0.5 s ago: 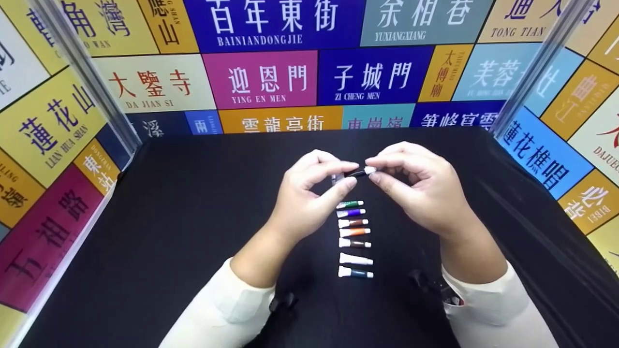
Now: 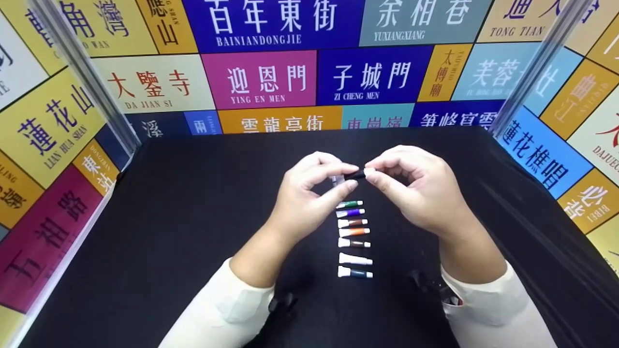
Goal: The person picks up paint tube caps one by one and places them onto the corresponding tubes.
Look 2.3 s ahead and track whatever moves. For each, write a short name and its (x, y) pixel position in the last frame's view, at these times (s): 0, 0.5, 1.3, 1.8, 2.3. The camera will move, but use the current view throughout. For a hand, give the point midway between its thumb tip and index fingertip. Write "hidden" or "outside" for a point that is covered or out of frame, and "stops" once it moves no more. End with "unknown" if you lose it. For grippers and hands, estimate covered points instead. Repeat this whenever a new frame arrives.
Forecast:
black paint tube: (352, 176) (353, 172) (352, 173) (349, 178) (345, 188)
small white tube cap: (369, 171) (369, 168) (367, 169) (362, 176) (355, 187)
left hand: (362, 172) (360, 168) (360, 168) (357, 174) (351, 184)
right hand: (375, 170) (375, 167) (383, 154) (377, 153) (382, 150)

